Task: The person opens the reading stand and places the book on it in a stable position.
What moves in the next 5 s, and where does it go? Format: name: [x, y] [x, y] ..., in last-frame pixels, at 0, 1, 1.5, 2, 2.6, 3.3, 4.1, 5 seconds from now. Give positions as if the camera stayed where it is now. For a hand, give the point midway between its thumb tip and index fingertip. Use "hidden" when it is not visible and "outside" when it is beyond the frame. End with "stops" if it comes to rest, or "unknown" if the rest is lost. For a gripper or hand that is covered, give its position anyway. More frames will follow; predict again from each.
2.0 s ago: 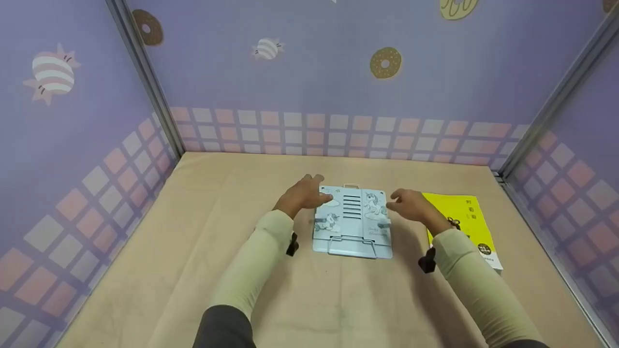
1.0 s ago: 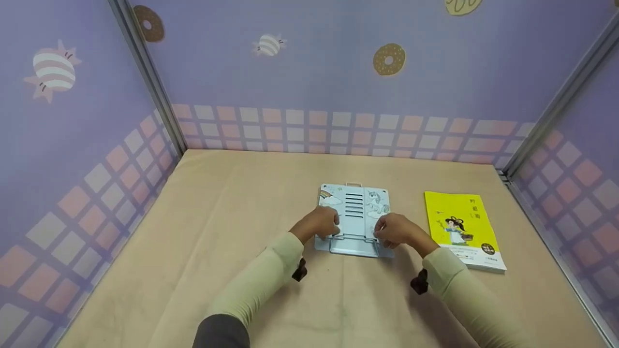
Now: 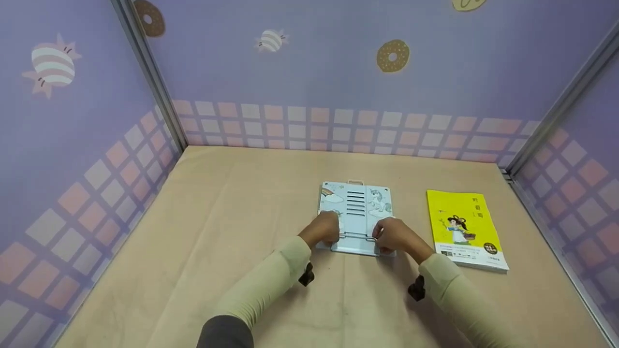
left hand: [327, 232] [328, 236] [329, 236] [337, 232] [322, 198] [324, 198] [322, 191] [318, 188]
right hand: [371, 239] [371, 238] [373, 240] [372, 237] [388, 209] [386, 213] [391, 207] [396, 202]

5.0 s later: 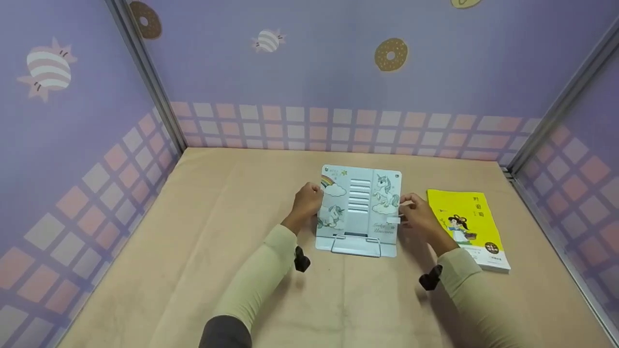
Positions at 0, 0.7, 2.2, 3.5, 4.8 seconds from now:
light blue unicorn reading stand: [359, 209] [358, 209] [359, 209] [351, 216] [342, 220]
left hand: [317, 188] [317, 185] [335, 159] [348, 164] [349, 162]
right hand: [396, 202] [395, 204] [379, 218] [352, 235] [401, 234]

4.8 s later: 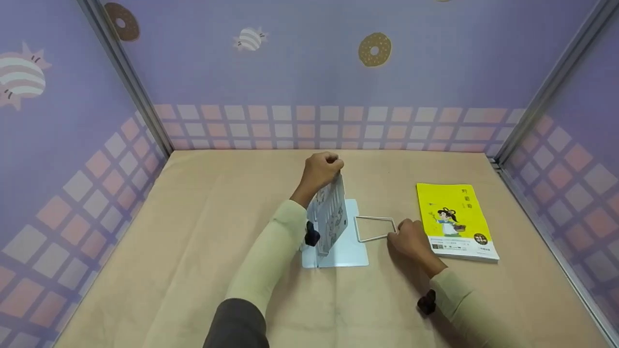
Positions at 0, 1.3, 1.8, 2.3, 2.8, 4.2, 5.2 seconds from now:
right hand: [391, 229] [358, 226] [351, 232] [351, 234] [351, 231] [338, 232] [339, 233]

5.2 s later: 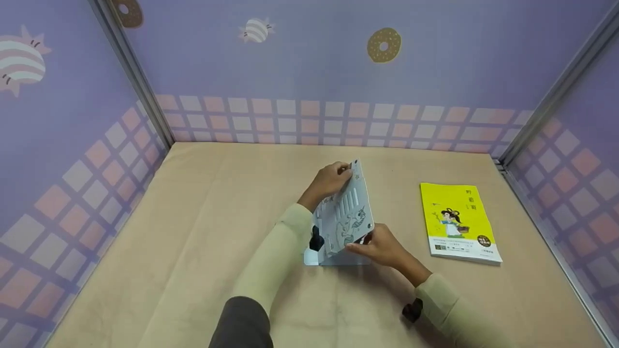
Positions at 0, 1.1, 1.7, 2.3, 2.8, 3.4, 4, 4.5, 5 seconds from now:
light blue unicorn reading stand: [344, 215] [352, 205] [354, 200] stops
left hand: [346, 164] [324, 164] [313, 174] [310, 177] [316, 153] [389, 173] [414, 211] [427, 233] [429, 234]
right hand: [342, 231] [382, 215] [390, 194] [387, 186] [405, 184] [451, 190] [471, 217] [470, 226] [469, 228]

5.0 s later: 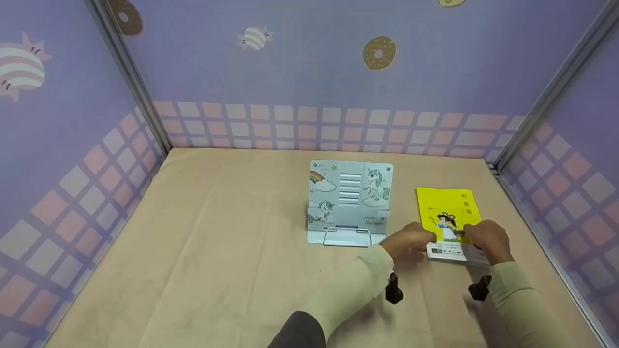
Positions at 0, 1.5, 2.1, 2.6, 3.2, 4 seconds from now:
yellow book: [454, 224] [445, 209] [432, 188] [407, 168] [376, 158] [357, 166]
left hand: [426, 237] [411, 217] [394, 195] [366, 171] [336, 162] [320, 167]
right hand: [465, 231] [469, 213] [457, 193] [433, 174] [403, 164] [384, 174]

